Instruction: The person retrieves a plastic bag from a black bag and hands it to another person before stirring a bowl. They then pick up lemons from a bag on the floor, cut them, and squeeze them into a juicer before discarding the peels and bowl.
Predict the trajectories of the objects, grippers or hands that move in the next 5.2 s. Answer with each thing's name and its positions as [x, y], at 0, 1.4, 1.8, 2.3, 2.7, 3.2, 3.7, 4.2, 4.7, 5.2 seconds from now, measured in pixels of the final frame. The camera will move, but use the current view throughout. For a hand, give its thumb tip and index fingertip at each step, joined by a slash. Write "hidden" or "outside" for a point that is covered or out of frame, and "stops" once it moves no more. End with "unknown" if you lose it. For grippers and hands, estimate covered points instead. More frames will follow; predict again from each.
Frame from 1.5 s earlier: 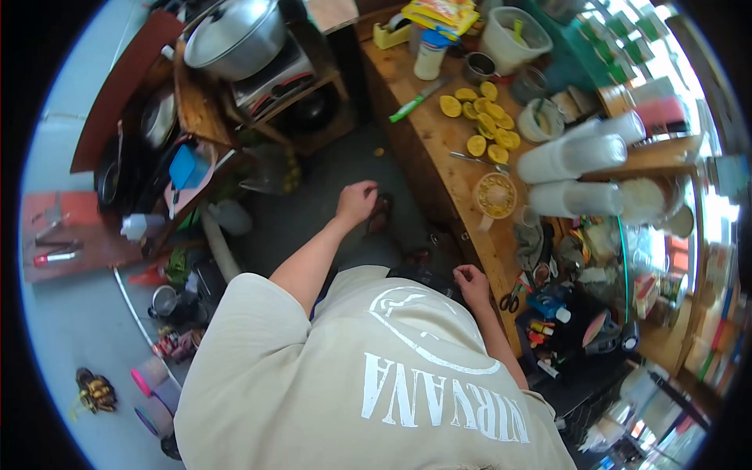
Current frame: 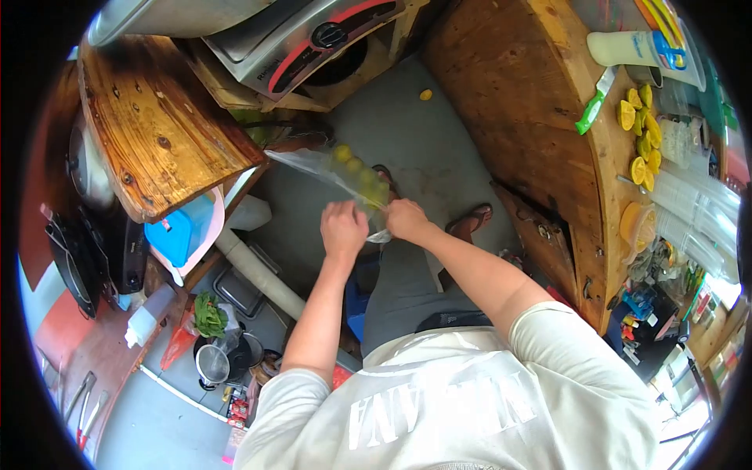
green-handled knife: [597, 99] [597, 99] [607, 88] [594, 208] [621, 265] [631, 265] [627, 268] [621, 264] [606, 263] [607, 260]
clear plastic bag of lemons: [350, 176] [328, 158] stops
yellow-green lemon: hidden [562, 247] [614, 323] [627, 266] [629, 256] [630, 267] stops
left hand: [358, 209]/[355, 204] [556, 278]/[567, 237] [612, 114]/[609, 96] [604, 225]/[594, 228] [620, 279]/[626, 268] [632, 278]/[643, 275] [630, 280]/[641, 273] [624, 274]/[635, 267] [611, 270]/[625, 261] [610, 267]/[624, 260]
right hand: [390, 218]/[390, 218] [551, 258]/[543, 233] [618, 325]/[616, 314] [628, 270]/[627, 256] [623, 266]/[631, 251] [624, 275]/[634, 260] stops

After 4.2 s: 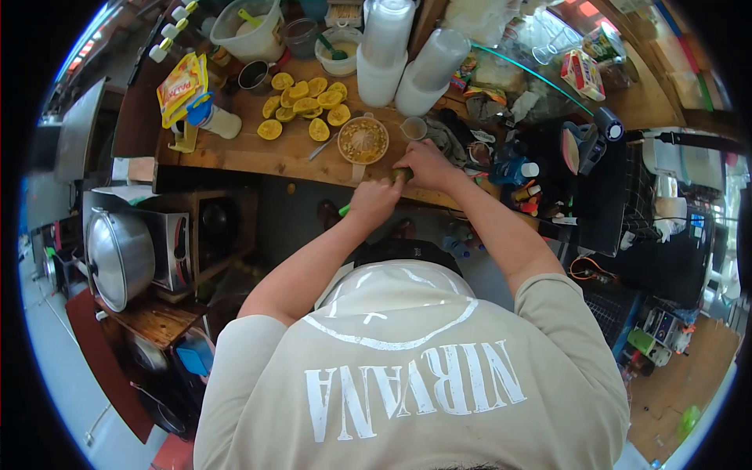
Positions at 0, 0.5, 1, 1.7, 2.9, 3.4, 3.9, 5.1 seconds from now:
green-handled knife: [374, 195] [360, 210] [365, 205] [370, 204] [239, 144] [248, 139] stops
lemon half: hidden hidden hidden [414, 180] [417, 188] [332, 160] [360, 132] [366, 142]
left hand: [386, 197]/[398, 176] [374, 208]/[384, 185] [375, 205]/[388, 183] [380, 206]/[390, 184] [250, 156]/[245, 136] [322, 157]/[338, 157] [363, 142]/[353, 115] [381, 141]/[352, 142]
right hand: [408, 187]/[396, 168] [409, 188]/[396, 170] [409, 189]/[396, 168] [407, 186]/[424, 175] [411, 200]/[428, 182] [326, 177]/[344, 149] [350, 184]/[361, 178] [365, 185]/[371, 185]

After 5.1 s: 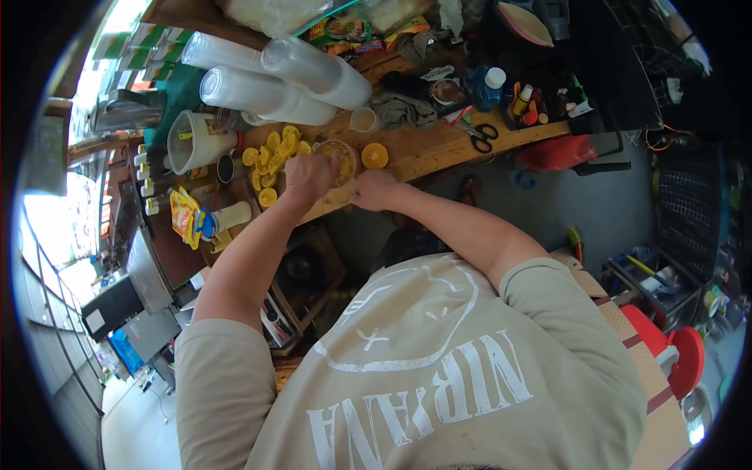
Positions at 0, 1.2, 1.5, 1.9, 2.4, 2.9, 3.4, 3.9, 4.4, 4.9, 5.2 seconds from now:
left hand: [338, 155]/[320, 172] [342, 169]/[319, 187] [340, 164]/[321, 183] [341, 160]/[313, 173] [343, 159]/[323, 179] [343, 169]/[322, 177] [339, 163]/[314, 178] [317, 159]/[313, 174] [336, 163]/[320, 182] [338, 167]/[326, 176] [329, 164]/[322, 181]

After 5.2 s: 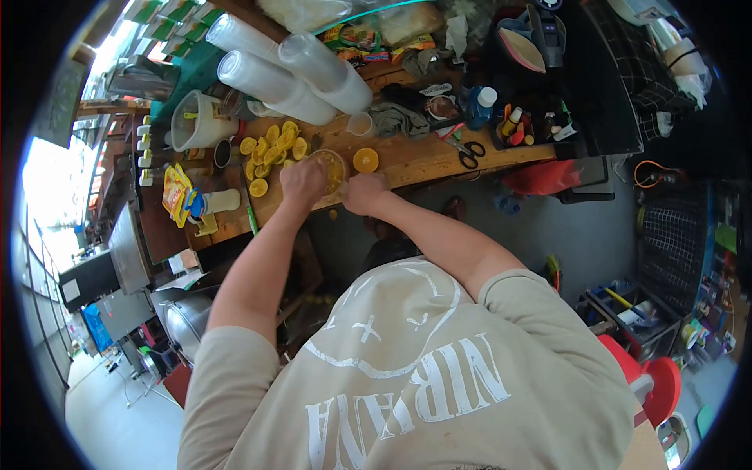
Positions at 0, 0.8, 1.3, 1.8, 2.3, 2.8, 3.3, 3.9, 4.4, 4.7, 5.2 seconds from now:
lemon half: [323, 172] [322, 173] [295, 172] [269, 165] [274, 176] stops
lemon half: [365, 160] [365, 160] [365, 160] [363, 160] [316, 181] [318, 174] [319, 174] [324, 176] [320, 173] stops
left hand: [322, 161]/[314, 177] [325, 167]/[317, 176] [284, 158]/[296, 172] [255, 157]/[262, 169] [318, 198]/[302, 165] [321, 184]/[302, 175] [330, 171]/[309, 182] [321, 159]/[309, 175] [331, 183]/[304, 175] [330, 170]/[310, 184] [331, 172]/[301, 178]
right hand: [349, 198]/[356, 195] [349, 200]/[357, 197] [349, 203]/[363, 189] [360, 177]/[373, 150] [310, 176]/[321, 190] [342, 197]/[351, 179] [347, 197]/[351, 190] [348, 202]/[350, 197] stops

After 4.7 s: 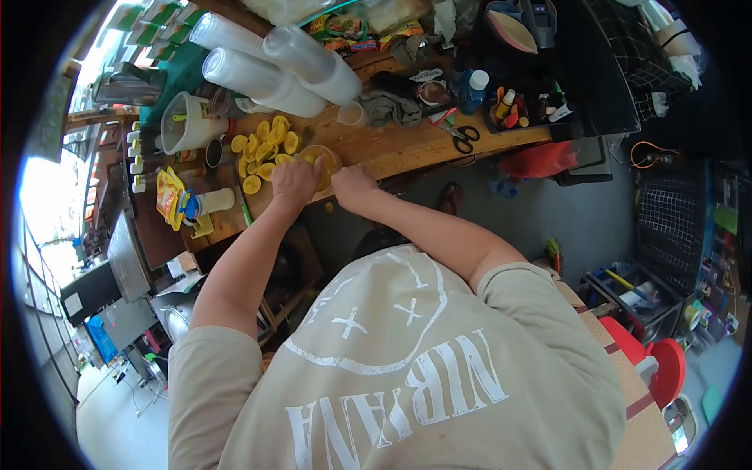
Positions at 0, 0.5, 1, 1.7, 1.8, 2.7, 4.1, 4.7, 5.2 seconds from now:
lemon half: [311, 163] [310, 165] [316, 166] [314, 170] [309, 164] [311, 165] [272, 168] stops
metal spoon: hidden hidden hidden hidden hidden hidden [295, 170] [300, 152] [281, 172]
left hand: [322, 162]/[303, 177] [324, 164]/[294, 172] [322, 153]/[305, 170] [308, 150]/[290, 168] [322, 163]/[293, 172] [322, 166]/[300, 179] [294, 181]/[289, 182] [288, 179]/[289, 174] [271, 199]/[269, 182]
right hand: [342, 190]/[342, 189] [341, 190]/[342, 187] [340, 192]/[342, 191] [337, 187]/[341, 188] [340, 188]/[341, 189] [339, 188]/[341, 190] [343, 189]/[352, 182] [347, 190]/[351, 177] [360, 190]/[363, 175]

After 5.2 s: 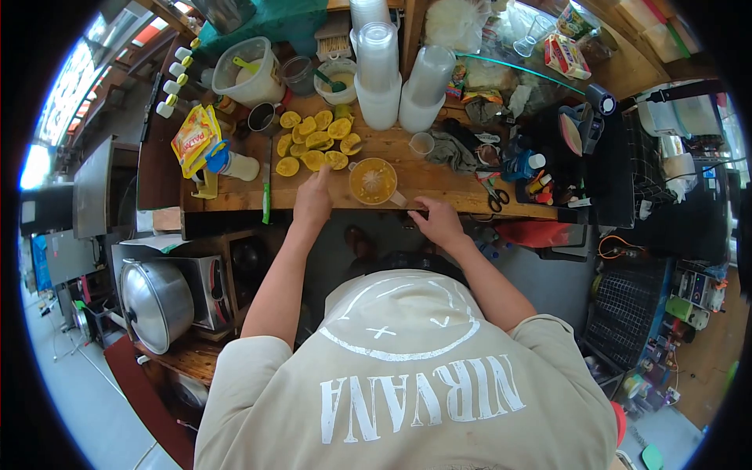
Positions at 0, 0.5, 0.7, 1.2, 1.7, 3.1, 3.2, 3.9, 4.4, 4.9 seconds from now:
metal spoon: [342, 167] [355, 177] [356, 178] [352, 173] [351, 168] [363, 170] [369, 175] [375, 174] [380, 178] [378, 170]
left hand: [321, 188]/[326, 172] [331, 202]/[339, 182] [331, 201]/[339, 181] [329, 190]/[333, 182] [331, 183]/[336, 175] [340, 178]/[344, 175] [348, 175]/[349, 173] [357, 173]/[361, 169] [365, 171]/[366, 171] [361, 164]/[363, 164]
right hand: [413, 213]/[417, 201] [419, 216]/[423, 203] [422, 218]/[426, 206] [425, 221]/[428, 209] [424, 222]/[428, 213] [427, 227]/[431, 216] [425, 227]/[430, 217] [428, 230]/[432, 221] stops

